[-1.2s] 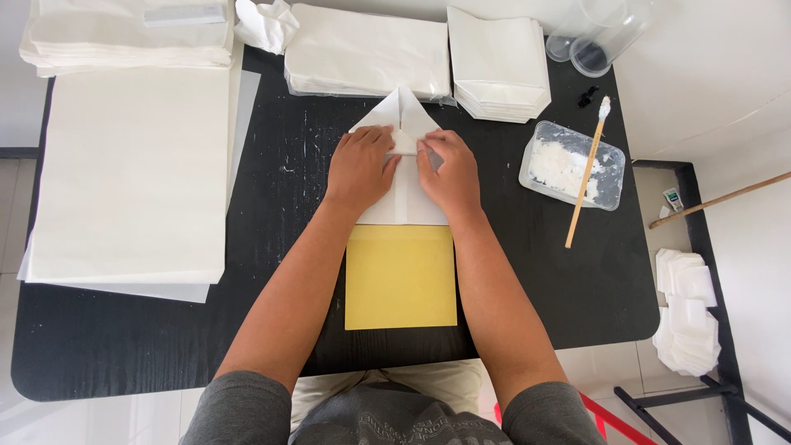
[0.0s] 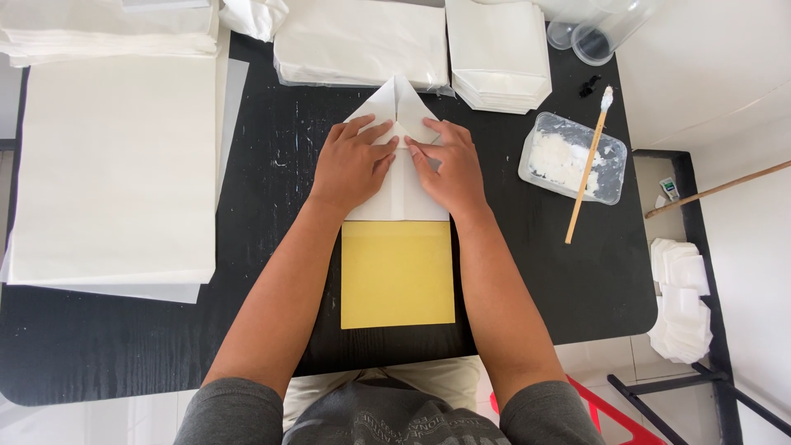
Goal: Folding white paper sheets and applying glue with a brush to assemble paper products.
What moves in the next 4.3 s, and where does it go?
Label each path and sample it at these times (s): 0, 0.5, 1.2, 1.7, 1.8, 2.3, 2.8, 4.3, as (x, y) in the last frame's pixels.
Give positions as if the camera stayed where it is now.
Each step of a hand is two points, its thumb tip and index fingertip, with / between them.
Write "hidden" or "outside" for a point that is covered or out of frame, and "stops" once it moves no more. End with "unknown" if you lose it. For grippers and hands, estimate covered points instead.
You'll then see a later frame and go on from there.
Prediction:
wooden glue brush with white tip: (588, 166) (588, 166) (620, 173) (619, 163) (620, 164) (622, 163) (602, 116) (477, 85)
left hand: (391, 155)/(395, 145) (393, 157)/(397, 139) (401, 156)/(396, 138) (400, 153)/(395, 141) (402, 154)/(396, 141) (402, 155)/(395, 141) (396, 145)/(395, 126) (419, 162)/(415, 129)
right hand: (411, 150)/(405, 144) (431, 134)/(432, 138) (605, 167)/(627, 167) (621, 185)/(631, 183) (623, 187)/(636, 189) (610, 199)/(626, 212) (638, 181)/(595, 141) (465, 84)/(484, 69)

